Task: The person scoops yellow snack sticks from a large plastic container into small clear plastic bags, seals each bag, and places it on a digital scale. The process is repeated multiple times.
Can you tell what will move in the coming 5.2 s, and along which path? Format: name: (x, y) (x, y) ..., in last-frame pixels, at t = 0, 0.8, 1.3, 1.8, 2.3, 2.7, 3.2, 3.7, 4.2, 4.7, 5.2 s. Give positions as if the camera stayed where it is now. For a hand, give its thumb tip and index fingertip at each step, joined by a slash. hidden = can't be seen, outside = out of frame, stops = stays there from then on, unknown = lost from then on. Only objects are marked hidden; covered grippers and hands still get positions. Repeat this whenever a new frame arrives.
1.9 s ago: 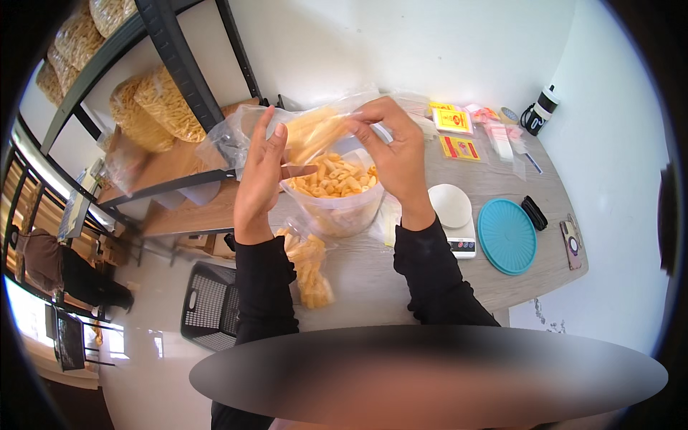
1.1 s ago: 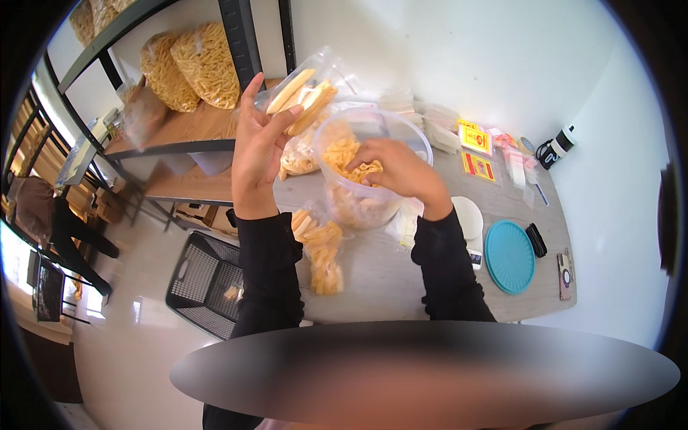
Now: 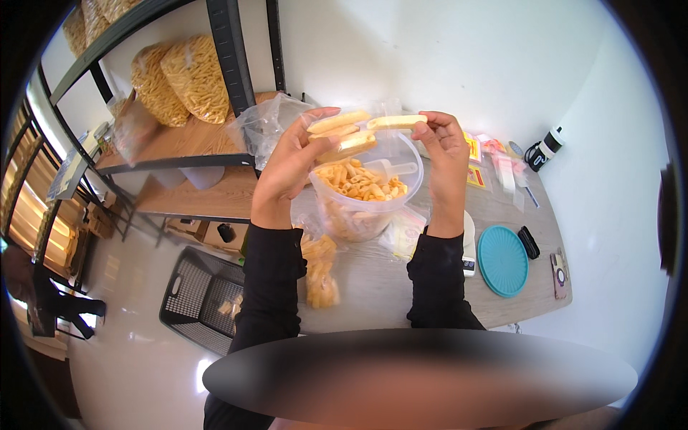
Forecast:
small clear bag of snack sticks: (344, 134) (346, 137) (331, 136) (289, 120) (272, 120) (290, 123) (344, 136) (350, 139) (349, 136) (350, 139) (361, 164)
yellow snack stick: (397, 121) (348, 125) hidden hidden hidden hidden hidden hidden hidden hidden hidden
yellow snack stick: hidden hidden hidden (358, 186) (362, 161) (366, 140) (391, 118) (368, 124) (353, 124) hidden hidden
left hand: (336, 139)/(335, 113) (339, 131)/(339, 114) (323, 123)/(323, 119) (260, 109)/(271, 107) (236, 112)/(248, 113) (258, 112)/(269, 110) (325, 116)/(335, 117) (331, 117)/(341, 119) (347, 131)/(339, 112) (353, 135)/(343, 114) (366, 170)/(365, 135)
right hand: (416, 124)/(421, 113) (396, 135)/(383, 133) (379, 149)/(379, 139) (363, 187)/(356, 183) (352, 193)/(352, 186) (379, 133)/(381, 131) (414, 123)/(416, 126) (389, 131)/(392, 131) (406, 130)/(387, 128) (389, 139)/(383, 131) (382, 154)/(381, 143)

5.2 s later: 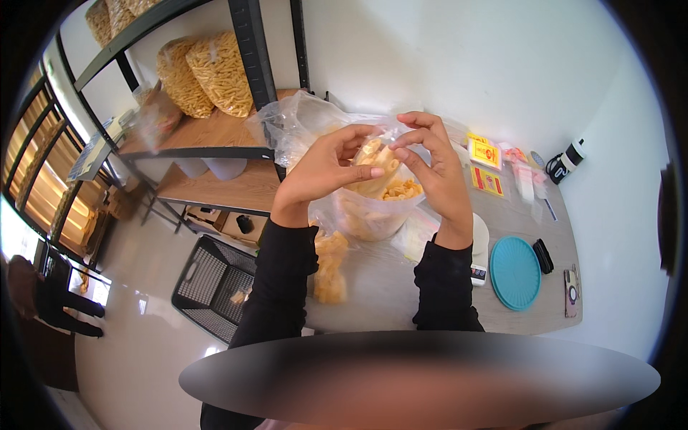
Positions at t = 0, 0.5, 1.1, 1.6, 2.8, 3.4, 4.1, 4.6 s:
small clear bag of snack sticks: (375, 163) (369, 169) (478, 212) (470, 229) (462, 317) (459, 315) (494, 245) (510, 246)
left hand: (379, 169)/(380, 135) (372, 165)/(374, 144) (276, 135)/(283, 110) (193, 137)/(213, 116) (216, 131)/(239, 116) (216, 132)/(239, 117) (219, 128)/(241, 113) (219, 127)/(238, 114)
right hand: (395, 154)/(395, 143) (403, 149)/(405, 129) (497, 194)/(495, 192) (501, 219)/(502, 213) (477, 294)/(474, 270) (472, 295)/(470, 273) (520, 248)/(523, 236) (531, 258)/(536, 250)

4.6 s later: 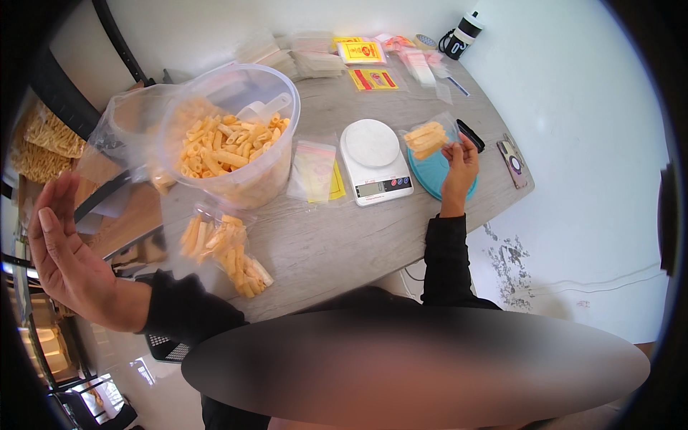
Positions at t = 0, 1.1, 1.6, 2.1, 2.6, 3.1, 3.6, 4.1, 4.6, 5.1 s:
small clear bag of snack sticks: (427, 139) (381, 145) (381, 145) (365, 143) (268, 248) (275, 257) (277, 257) (281, 248) (283, 247) (289, 244)
right hand: (456, 144)/(459, 134) (423, 146)/(427, 135) (417, 146)/(418, 140) (376, 138)/(370, 118) (273, 230)/(254, 214) (277, 239)/(278, 232) (274, 235)/(275, 227) (274, 231)/(275, 222) (275, 231)/(277, 224) (277, 225)/(279, 218)

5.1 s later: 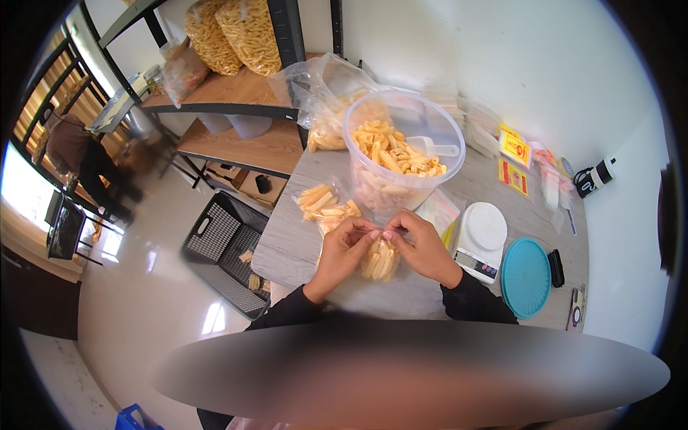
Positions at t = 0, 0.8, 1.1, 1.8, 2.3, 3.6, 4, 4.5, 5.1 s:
small clear bag of snack sticks: (381, 257) (378, 261) (375, 261) (372, 265) (372, 264) (311, 228) (311, 241) (315, 234) (318, 244)
left hand: (376, 233)/(376, 229) (375, 236)/(377, 234) (370, 235)/(371, 233) (371, 237)/(372, 236) (375, 238)/(375, 237) (316, 239)/(304, 220) (303, 235)/(295, 214) (326, 232)/(324, 217) (352, 245)/(354, 233)
right hand: (387, 234)/(392, 231) (386, 238)/(390, 233) (387, 237)/(391, 233) (385, 240)/(389, 235) (384, 241)/(388, 237) (385, 241)/(387, 228) (403, 242)/(399, 230) (449, 212)/(453, 201) (457, 205)/(457, 204)

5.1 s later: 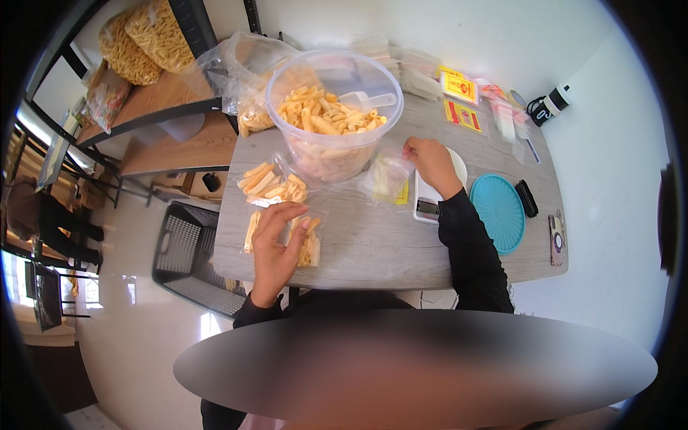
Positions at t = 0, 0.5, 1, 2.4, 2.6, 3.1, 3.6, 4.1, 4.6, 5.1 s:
small clear zip bag: (390, 175) (380, 179) (316, 181) (339, 155) (339, 152) (342, 155) (342, 151) (345, 146) stops
left hand: (305, 223)/(304, 210) (343, 213)/(335, 183) (316, 157)/(324, 154) (352, 141)/(361, 133) (348, 135)/(352, 133) (347, 143)/(341, 132) (346, 137)/(344, 121) (343, 121)/(346, 111) (339, 132)/(333, 114) (345, 130)/(343, 109)
right hand: (408, 155)/(408, 154) (400, 193)/(394, 176) (339, 169)/(336, 131) (368, 143)/(370, 118) (366, 144)/(369, 119) (368, 145)/(376, 123) (369, 138)/(380, 124) (371, 136)/(384, 116) (372, 138)/(381, 121) (359, 147)/(364, 130)

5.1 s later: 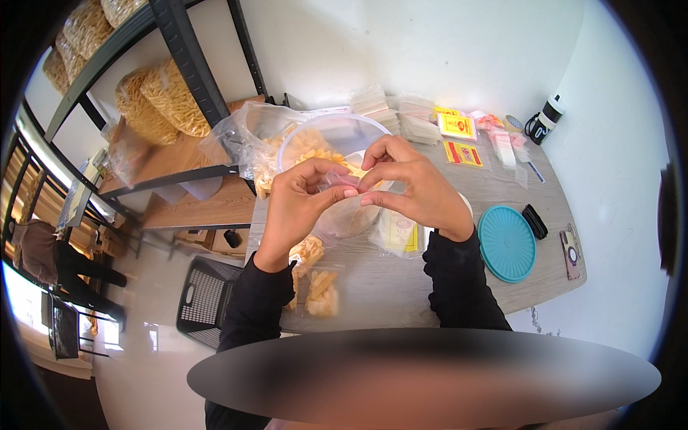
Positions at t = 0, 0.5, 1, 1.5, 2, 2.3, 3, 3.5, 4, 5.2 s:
small clear zip bag: (348, 206) (347, 205) (346, 207) (346, 202) (345, 205) (336, 231) (301, 264) (295, 237) (289, 193) (290, 160)
yellow snack stick: hidden hidden hidden hidden hidden hidden hidden (324, 169) (328, 162) (286, 160)
left hand: (350, 192)/(346, 173) (349, 184)/(348, 168) (351, 180)/(352, 171) (358, 195)/(358, 162) (358, 207)/(365, 169) (347, 222)/(375, 199) (316, 273)/(313, 229) (314, 253)/(299, 215) (305, 202)/(283, 159) (299, 172)/(284, 127)
right hand: (363, 206)/(366, 191) (365, 197)/(367, 186) (363, 190)/(360, 181) (369, 186)/(364, 180) (371, 192)/(362, 182) (370, 217)/(352, 214) (326, 265)/(318, 258) (332, 173)/(325, 165) (340, 153)/(336, 145) (348, 170)/(339, 168)

